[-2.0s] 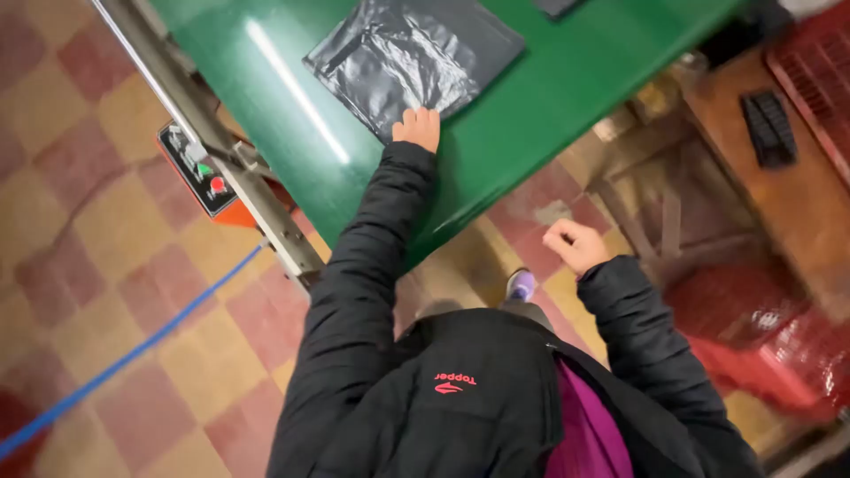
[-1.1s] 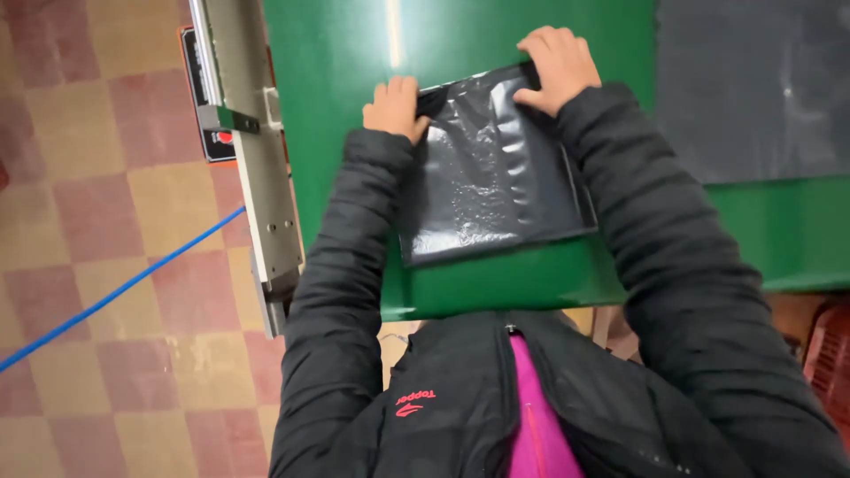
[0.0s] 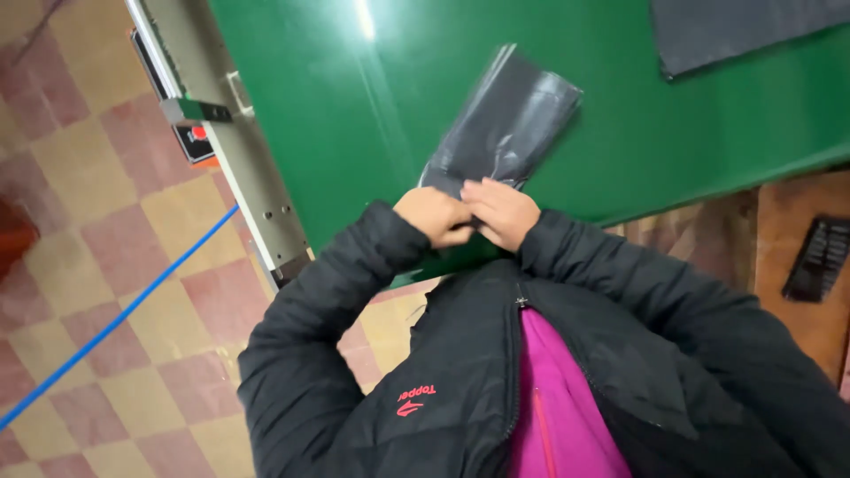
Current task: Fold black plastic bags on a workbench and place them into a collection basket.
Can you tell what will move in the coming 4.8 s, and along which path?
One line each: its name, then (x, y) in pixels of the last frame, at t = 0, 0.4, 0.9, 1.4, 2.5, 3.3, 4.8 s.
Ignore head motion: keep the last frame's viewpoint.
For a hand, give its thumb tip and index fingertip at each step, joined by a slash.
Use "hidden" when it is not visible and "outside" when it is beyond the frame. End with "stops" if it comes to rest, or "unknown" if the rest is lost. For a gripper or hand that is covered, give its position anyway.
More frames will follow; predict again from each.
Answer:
black plastic bag: (502, 133) (489, 140) (494, 137) (494, 137) (515, 138) (655, 214) (542, 154)
black plastic bag: (744, 29) (744, 29) outside outside outside outside (678, 80)
left hand: (465, 232)/(458, 223) (452, 149)/(442, 153) (802, 72)/outside (729, 19)/(719, 17) (476, 144)/(446, 102) (568, 223)/(586, 198) (586, 39)/(628, 47)
right hand: (479, 222)/(464, 194) (585, 143)/(575, 137) outside outside outside outside (792, 22)/(802, 13)

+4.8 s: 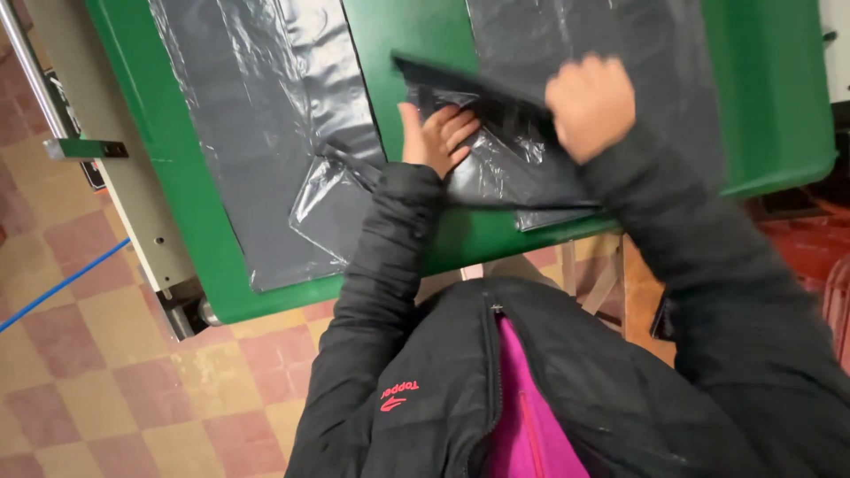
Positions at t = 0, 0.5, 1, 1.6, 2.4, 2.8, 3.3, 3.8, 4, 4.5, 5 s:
black plastic bag: (332, 202) (332, 202) (332, 202) (332, 202) (322, 230) (348, 236) hidden hidden hidden hidden hidden
black plastic bag: (498, 139) (508, 163) (564, 178) (593, 167) (355, 184) (384, 188) (470, 155) stops
black plastic bag: (266, 113) (266, 113) (266, 113) (266, 113) (266, 113) (266, 113) (266, 113) (266, 113) (234, 162) (258, 146) (256, 129)
left hand: (416, 100)/(465, 107) (446, 222)/(440, 180) (536, 199)/(521, 211) (558, 155)/(547, 140) (320, 179)/(312, 169) (341, 185)/(320, 175) (318, 274)/(287, 225) (304, 285)/(284, 250) (302, 276)/(281, 251) (311, 280)/(286, 247) (334, 256)/(320, 232)
right hand: (555, 102)/(558, 96) (549, 202)/(548, 198) (537, 241)/(524, 219) (591, 205)/(588, 187) (362, 194)/(359, 170) (384, 200)/(391, 178) (456, 157)/(469, 124) (382, 275)/(345, 243) (376, 258)/(348, 245) (383, 205)/(388, 184) (394, 165)/(396, 187)

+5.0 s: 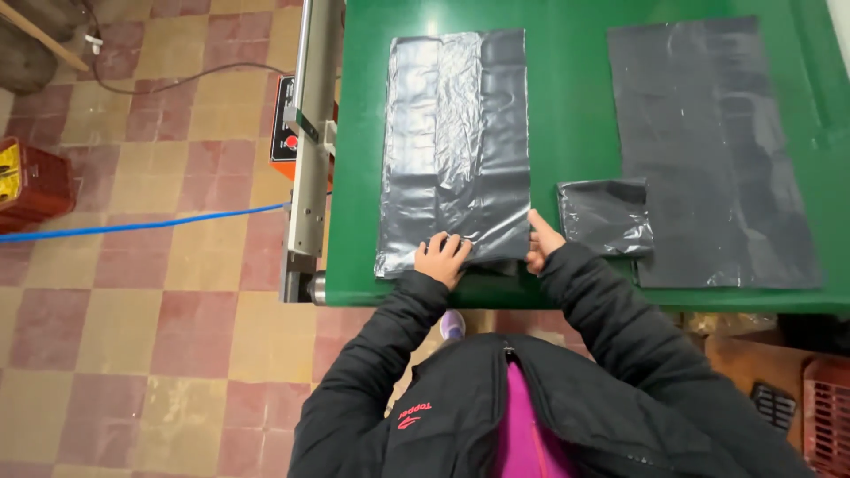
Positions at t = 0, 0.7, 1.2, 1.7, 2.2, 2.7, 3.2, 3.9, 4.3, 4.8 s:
black plastic bag: (606, 219) (606, 219) (606, 219) (606, 219) (606, 219) (606, 219) (606, 219) (606, 219) (606, 219) (643, 320)
black plastic bag: (456, 149) (454, 159) (461, 160) (447, 154) (449, 176) (450, 172) (460, 169) (449, 185) (482, 201) (607, 284)
black plastic bag: (715, 153) (715, 153) (715, 153) (715, 153) (715, 153) (715, 153) (715, 153) (715, 153) (715, 153) (695, 263)
left hand: (464, 268)/(468, 240) (388, 238)/(387, 230) (398, 107)/(391, 109) (374, 143)/(415, 145) (320, 147)/(291, 126) (323, 149)/(294, 128) (435, 173)/(433, 149) (411, 232)/(412, 207) (441, 264)/(452, 240) (592, 268)/(595, 268)
right hand: (531, 213)/(516, 237) (564, 223)/(546, 237) (487, 97)/(505, 63) (472, 110)/(465, 90) (488, 193)/(478, 185) (488, 190)/(481, 180) (486, 196)/(487, 182) (447, 208)/(459, 165) (543, 262)/(569, 240) (659, 320)/(681, 323)

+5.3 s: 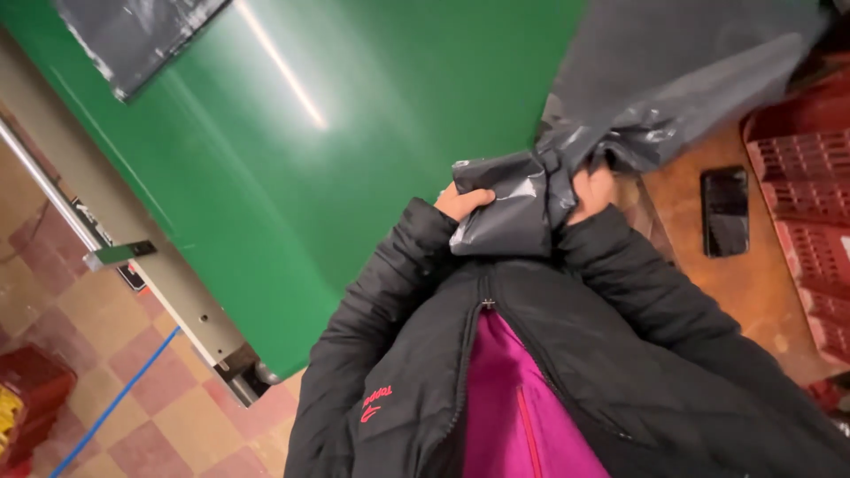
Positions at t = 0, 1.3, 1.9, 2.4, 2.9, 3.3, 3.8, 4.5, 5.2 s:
black plastic bag: (564, 166) (423, 90) (443, 126) (443, 126) (443, 126) (443, 126) (443, 126) hidden hidden
black plastic bag: (505, 206) (319, 142) (272, 222) (337, 256) (339, 246) (336, 255) (320, 257) (387, 137) (387, 137)
black plastic bag: (671, 80) outside (399, 36) stops
black plastic bag: (139, 33) (139, 33) (139, 33) (139, 33) (139, 33) (139, 33) (139, 33) (243, 161) (190, 126)
left hand: (490, 197)/(498, 184) (318, 132)/(323, 115) (358, 269)/(348, 260) (351, 300)/(366, 295) (341, 266)/(336, 271) (326, 266)/(334, 279) (322, 259)/(297, 262) (264, 221)/(256, 201) (230, 232)/(221, 228)
right hand: (576, 158)/(571, 142) (450, 0)/outside (387, 243)/(333, 225) (416, 265)/(393, 268) (389, 229)/(392, 214) (378, 237)/(376, 218) (350, 250)/(318, 210) (322, 162)/(329, 122) (266, 123)/(257, 102)

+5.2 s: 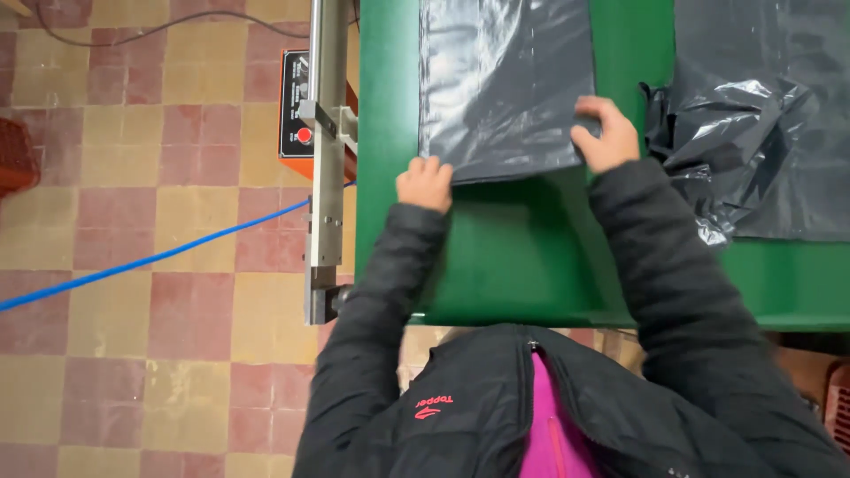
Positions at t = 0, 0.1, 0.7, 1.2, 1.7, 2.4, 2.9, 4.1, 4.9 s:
black plastic bag: (693, 199) (693, 199) (693, 199) (693, 199) (693, 199) (693, 199) (693, 199) (575, 202) (585, 189)
black plastic bag: (505, 86) (508, 98) (497, 151) (492, 146) (492, 186) (524, 205) (542, 200) (544, 222) (520, 195)
left hand: (445, 180)/(446, 172) (432, 202)/(431, 192) (432, 100)/(423, 96) (472, 146)/(469, 137) (386, 172)/(419, 169) (492, 235)/(489, 236) (508, 186)/(488, 187) (525, 165)/(519, 161) (555, 206)/(553, 169)
right hand: (575, 127)/(582, 108) (590, 163)/(580, 159) (552, 96)/(574, 83) (517, 100)/(522, 80) (537, 205)/(531, 198) (502, 271)/(493, 259) (543, 226)/(534, 226) (570, 206)/(576, 194) (559, 226)/(568, 217)

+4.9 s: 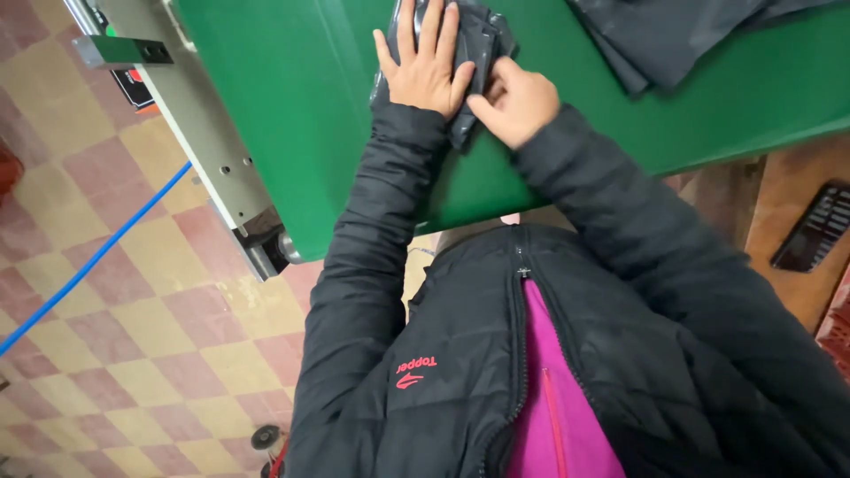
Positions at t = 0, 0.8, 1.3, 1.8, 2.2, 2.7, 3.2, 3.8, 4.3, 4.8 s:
black plastic bag: (644, 42) (653, 26) (661, 25) (631, 109) (640, 98) (578, 105) (450, 74) (444, 76) (437, 66) (436, 79)
black plastic bag: (458, 64) outside (561, 11) (561, 11) (514, 18) (450, 78) hidden hidden hidden hidden
black plastic bag: (388, 86) (439, 72) (439, 72) (439, 72) (464, 100) (430, 134) hidden hidden hidden hidden
left hand: (469, 62)/(449, 5) (567, 50)/outside (602, 5)/outside (568, 125)/(543, 115) (458, 3)/(428, 13) (402, 54)/(379, 55) (388, 74)/(381, 47) (366, 72)/(370, 67) (456, 76)/(430, 21) (422, 58)/(363, 20)
right hand: (473, 98)/(486, 78) (647, 75)/(656, 79) (660, 76)/(675, 76) (661, 111)/(664, 76) (681, 91)/(691, 64) (629, 85)/(626, 58) (490, 26)/(488, 8) (490, 44)/(500, 19) (473, 72)/(490, 41) outside

